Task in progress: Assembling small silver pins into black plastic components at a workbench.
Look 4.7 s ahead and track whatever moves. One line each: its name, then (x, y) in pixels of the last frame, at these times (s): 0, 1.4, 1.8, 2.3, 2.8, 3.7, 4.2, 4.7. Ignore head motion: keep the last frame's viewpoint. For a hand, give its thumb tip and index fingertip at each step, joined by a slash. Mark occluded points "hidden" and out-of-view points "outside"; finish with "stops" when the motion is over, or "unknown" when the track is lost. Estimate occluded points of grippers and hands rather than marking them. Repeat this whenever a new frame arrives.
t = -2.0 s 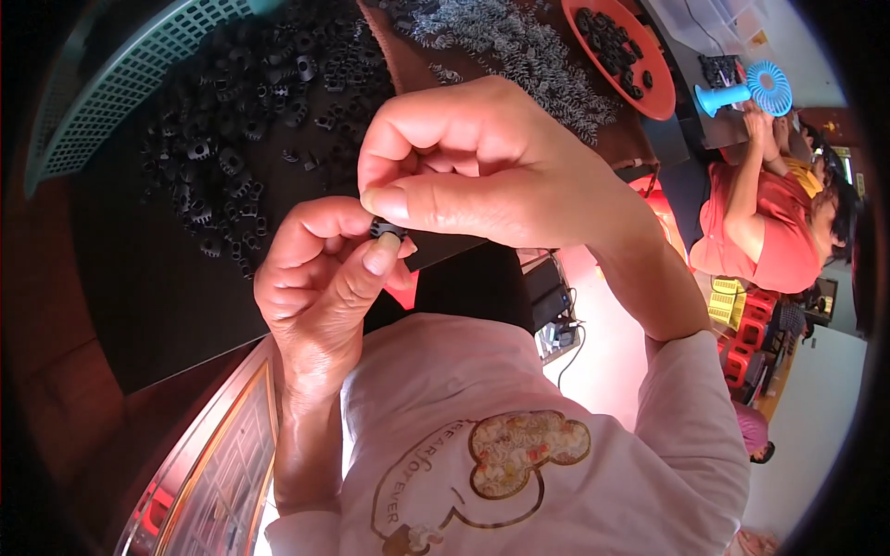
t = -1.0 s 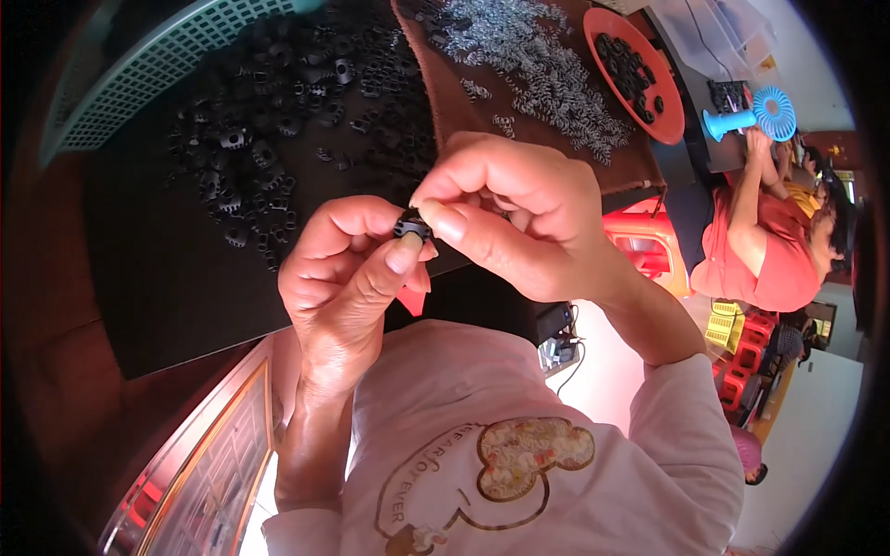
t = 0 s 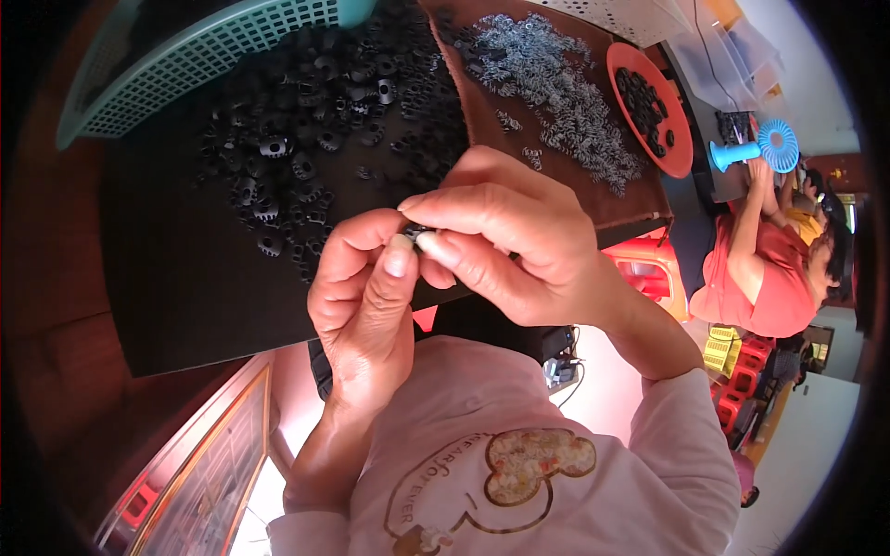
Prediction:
black plastic housing: (416, 235) (430, 224) (436, 234) (453, 248) (449, 247) hidden hidden (608, 148)
small black plastic insert: hidden (463, 208) (460, 226) (467, 241) (457, 244) hidden hidden hidden
left hand: (389, 251)/(406, 218) (388, 220)/(421, 207) (401, 223)/(428, 218) (428, 232)/(436, 239) (430, 236)/(432, 245) (478, 249)/(481, 251) (475, 253)/(480, 260) (467, 245)/(479, 250)
right hand: (437, 243)/(414, 210) (493, 205)/(482, 190) (484, 225)/(484, 210) (493, 236)/(500, 238) (487, 252)/(483, 248) (477, 257)/(476, 219) (473, 285)/(514, 255) (591, 169)/(616, 138)

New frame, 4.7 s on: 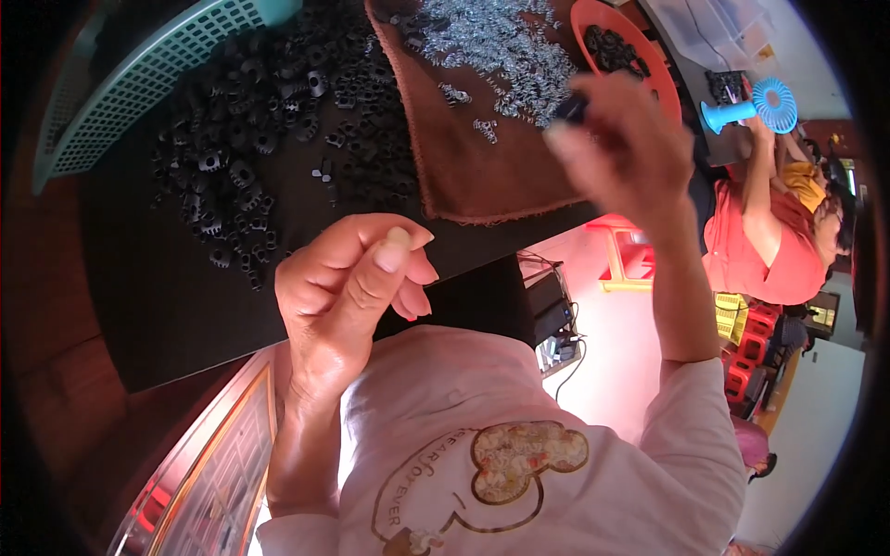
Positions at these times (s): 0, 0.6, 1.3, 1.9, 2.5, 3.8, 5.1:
left hand: (396, 237)/(421, 239) (251, 337)/(222, 276) (263, 272)/(241, 243) (421, 326)/(419, 301) (403, 282)/(399, 269) (343, 191)/(367, 190) (344, 201)/(372, 185)
right hand: (552, 134)/(579, 95) (631, 76)/(638, 59) (605, 115)/(613, 82) (335, 211)/(320, 194) (329, 178)/(322, 159) (501, 158)/(494, 133) (468, 90)/(468, 84)

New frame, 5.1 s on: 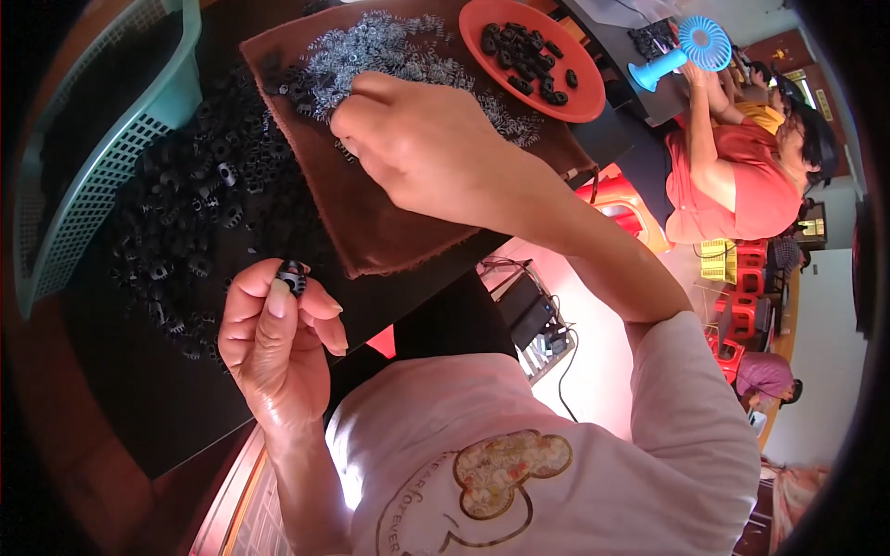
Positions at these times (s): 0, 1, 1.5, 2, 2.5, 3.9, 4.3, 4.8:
black plastic housing: (292, 277) (287, 282) (288, 285) (285, 293) (283, 285) (261, 306) (271, 303) (278, 312)
small silver spring: hidden (283, 271) (284, 274) hidden hidden (263, 302) hidden hidden
left hand: (266, 289)/(289, 265) (261, 290)/(288, 264) (258, 292)/(289, 270) (257, 297)/(286, 268) (257, 298)/(289, 269) (234, 317)/(261, 294) (241, 313)/(269, 291) (252, 315)/(279, 299)
right hand: (356, 146)/(354, 141) (293, 261)/(299, 254) (292, 266)/(295, 256) (313, 295)/(297, 279) (305, 291)/(269, 274) (296, 280)/(295, 277) (287, 287)/(290, 286) (296, 308)/(301, 300)

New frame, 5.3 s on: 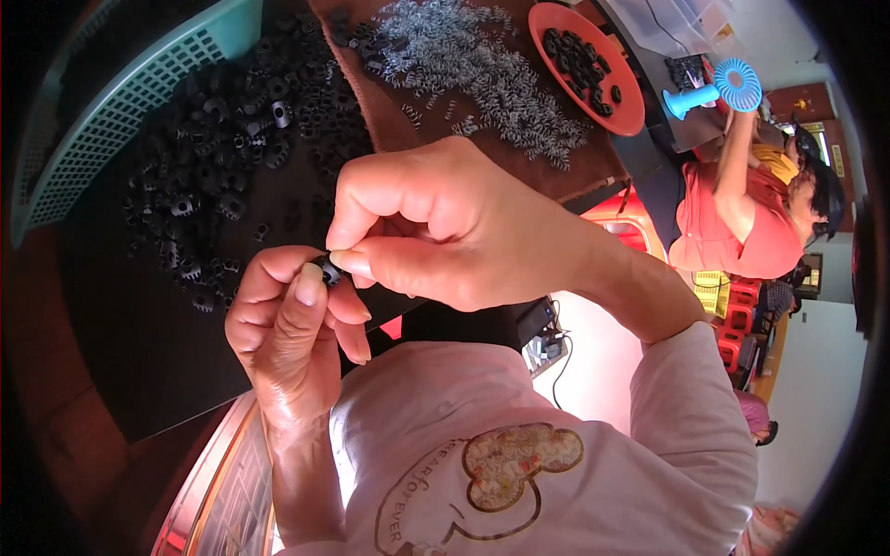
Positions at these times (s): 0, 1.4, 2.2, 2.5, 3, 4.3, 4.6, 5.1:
black plastic housing: (327, 270) (356, 260) (417, 215) (444, 196) hidden hidden hidden hidden
black plastic housing: hidden hidden hidden hidden hidden hidden (293, 175) (304, 262)
left hand: (298, 271)/(324, 261) (330, 269)/(346, 249) (315, 278)/(340, 259) (325, 278)/(367, 266) (325, 275)/(369, 278) (346, 274)/(382, 274) (333, 274)/(369, 274) (261, 256)/(312, 250)
right hand: (364, 259)/(368, 257) (387, 264)/(407, 229) (374, 271)/(368, 240) (452, 212)/(470, 168) (596, 75)/(594, 65) (308, 179)/(300, 164) (320, 181)/(273, 137) (370, 252)/(350, 192)

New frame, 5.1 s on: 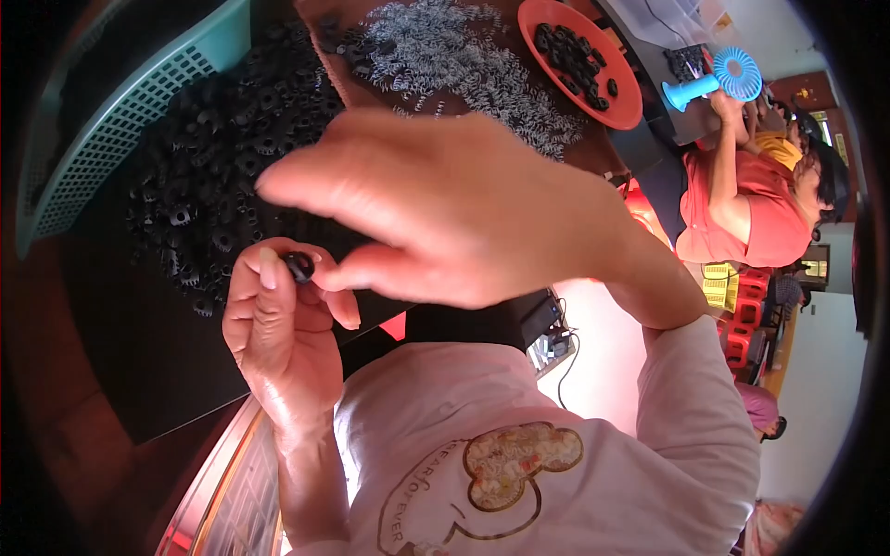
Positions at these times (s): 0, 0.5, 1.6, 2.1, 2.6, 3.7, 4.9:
black plastic housing: (296, 267) (307, 267) (291, 270) (292, 284) (320, 286) (329, 284) (318, 281)
small silver spring: hidden hidden (296, 243) (311, 265) (324, 284) hidden hidden
left hand: (255, 262)/(304, 255) (270, 267)/(302, 256) (239, 258)/(283, 244) (243, 271)/(289, 263) (284, 285)/(311, 276) (297, 285)/(324, 279) (283, 283)/(311, 274)
right hand: (355, 256)/(333, 199) (477, 123)/(476, 121) (317, 256)/(319, 236) (326, 289)/(302, 267) (336, 208)/(325, 192) (312, 139)/(303, 136) (310, 127)/(307, 126)

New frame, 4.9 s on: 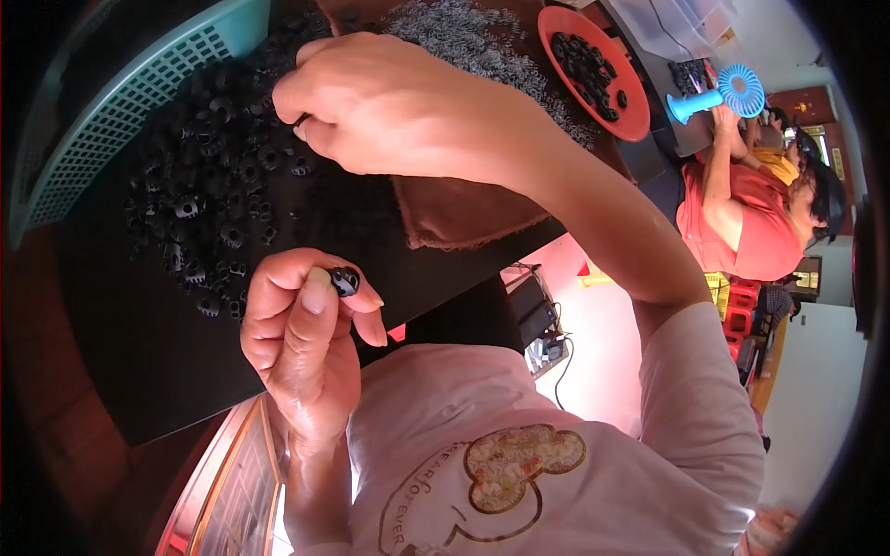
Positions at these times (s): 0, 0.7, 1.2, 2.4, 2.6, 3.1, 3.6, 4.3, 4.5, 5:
black plastic housing: (343, 281) (312, 267) (310, 262) (322, 279) (324, 281) (338, 269) (373, 282) (379, 278) (408, 253) hidden
small black plastic insert: (300, 121) (329, 243) (330, 262) (338, 275) (337, 276) hidden hidden hidden hidden hidden
left hand: (306, 283)/(335, 273) (269, 266)/(311, 252) (266, 263)/(303, 244) (285, 285)/(311, 268) (299, 291)/(320, 265) (314, 280)/(330, 268) (346, 292)/(369, 278) (354, 284)/(379, 279) (349, 291)/(380, 273) (348, 284)/(381, 271)
right hand: (331, 120)/(327, 120) (342, 261)/(354, 249) (366, 263)/(370, 264) (358, 289)/(367, 282) (361, 291)/(371, 280) (370, 263)/(377, 260) (389, 318)/(425, 263) (385, 304)/(417, 256) (414, 281)/(436, 233) (595, 77)/(596, 60)

